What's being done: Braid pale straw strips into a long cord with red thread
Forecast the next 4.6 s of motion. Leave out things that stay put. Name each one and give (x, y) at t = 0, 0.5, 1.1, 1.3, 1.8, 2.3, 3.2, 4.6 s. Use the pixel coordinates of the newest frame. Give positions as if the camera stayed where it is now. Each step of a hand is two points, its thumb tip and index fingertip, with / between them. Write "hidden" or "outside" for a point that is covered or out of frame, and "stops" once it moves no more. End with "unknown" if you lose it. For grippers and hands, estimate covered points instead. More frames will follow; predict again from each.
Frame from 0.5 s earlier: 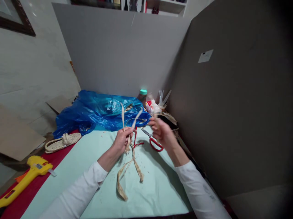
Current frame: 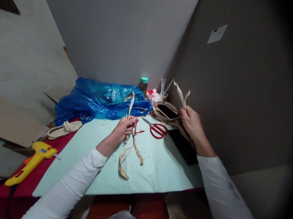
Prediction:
pale straw strip: (130, 113) (143, 127) (155, 150) (157, 158) (155, 160) (154, 158) (153, 172) (128, 174)
pale straw strip: (184, 106) (179, 126) stops
left hand: (138, 118)/(138, 121) (147, 134)/(146, 145) (135, 144)/(133, 146) (135, 143)/(133, 144) (136, 143)/(136, 140) (136, 141)/(136, 141) (137, 137)/(135, 143) (135, 142)/(128, 144)
right hand: (179, 110)/(177, 114) (143, 121)/(138, 126) (139, 134)/(142, 134) (137, 139)/(141, 142) (135, 143)/(137, 145) (136, 138)/(138, 146) (138, 142)/(138, 146) (133, 141)/(138, 145)

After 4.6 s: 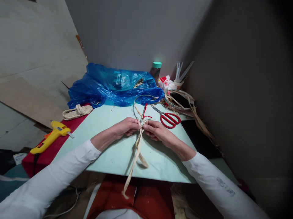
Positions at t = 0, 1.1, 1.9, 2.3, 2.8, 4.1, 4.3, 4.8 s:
pale straw strip: (136, 158) (115, 152) (114, 149) (123, 158) (153, 163) (161, 163) (169, 160) (172, 163)
left hand: (144, 128)/(137, 129) (144, 126)/(143, 132) (142, 137)/(145, 135) (146, 145)/(148, 141) (154, 130)/(149, 133) (149, 127)/(145, 134) (150, 126)/(144, 133) (149, 130)/(145, 134)
right hand: (142, 126)/(147, 131) (143, 124)/(146, 133) (143, 129)/(140, 131) (144, 128)/(142, 129) (147, 128)/(147, 124) (148, 132)/(145, 128) (148, 131)/(150, 137) (150, 131)/(150, 136)

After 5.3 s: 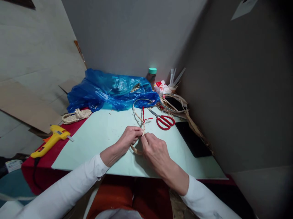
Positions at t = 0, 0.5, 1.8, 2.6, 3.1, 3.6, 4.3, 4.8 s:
left hand: (144, 133)/(144, 136) (141, 132)/(141, 135) (144, 144)/(145, 148) (142, 133)/(141, 131) (140, 135)/(137, 141) (141, 133)/(142, 136) (137, 134)/(137, 142) (144, 139)/(142, 146)
right hand: (147, 141)/(143, 142) (139, 140)/(139, 140) (140, 131)/(138, 134) (139, 132)/(134, 132) (147, 137)/(144, 137) (140, 137)/(141, 139) (140, 133)/(143, 144) (141, 134)/(142, 142)

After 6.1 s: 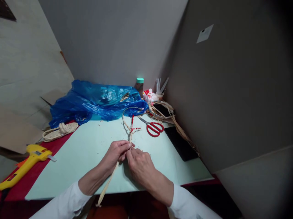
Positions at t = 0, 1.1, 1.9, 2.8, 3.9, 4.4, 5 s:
pale straw strip: (177, 125) (177, 125) (177, 125) (177, 125) (177, 125) (177, 125) (171, 109)
left hand: (132, 146)/(133, 148) (135, 148)/(131, 147) (133, 154)/(135, 160) (134, 148)/(131, 150) (135, 146)/(130, 151) stops
right hand: (130, 161)/(126, 157) (132, 145)/(131, 152) (133, 142)/(129, 145) (135, 150)/(135, 152) (135, 152)/(136, 156) (156, 124)/(157, 127) (175, 112)/(171, 110)

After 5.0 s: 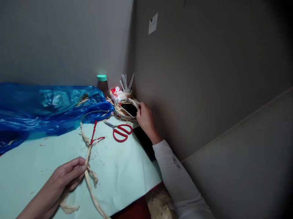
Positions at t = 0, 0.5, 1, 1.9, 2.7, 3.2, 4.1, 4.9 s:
braided straw cord with red thread: (89, 150) (86, 150) (83, 152) (85, 151) (86, 152) (86, 153) (80, 154) (80, 159)
pale straw strip: (137, 107) (114, 129) (132, 168) (135, 169) (136, 169) (136, 167) (104, 196) hidden
left hand: (91, 163)/(87, 169) (88, 164)/(86, 170) (88, 167)/(90, 167) (87, 167)/(91, 164) (90, 166)/(92, 167) (91, 164)/(94, 168) (84, 169)/(88, 169) (73, 176)/(80, 177)
right hand: (140, 110)/(136, 108) (111, 129)/(111, 131) (92, 167)/(98, 166) (94, 166)/(96, 169) (98, 169)/(99, 173) (98, 166)/(100, 170) (80, 170)/(82, 174) (79, 172)/(83, 180)

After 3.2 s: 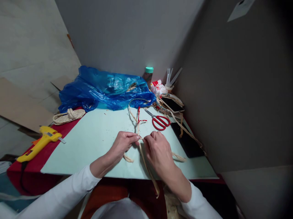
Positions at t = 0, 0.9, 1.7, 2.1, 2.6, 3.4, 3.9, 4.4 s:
braided straw cord with red thread: (137, 128) (136, 127) (133, 130) (134, 128) (133, 128) (136, 132) (134, 133) (132, 134)
pale straw strip: (174, 155) (146, 165) hidden hidden hidden hidden hidden hidden
left hand: (141, 137)/(141, 141) (137, 138)/(137, 140) (129, 140)/(131, 142) (133, 143)/(134, 146) (136, 148)/(139, 146) (139, 144)/(138, 148) (137, 144)/(136, 147) (134, 145)/(136, 145)
right hand: (145, 140)/(145, 144) (138, 137)/(136, 141) (133, 139)/(134, 146) (134, 140)/(136, 148) (135, 140)/(134, 143) (138, 143)/(137, 144) (140, 149)/(137, 147) (138, 142)/(138, 144)

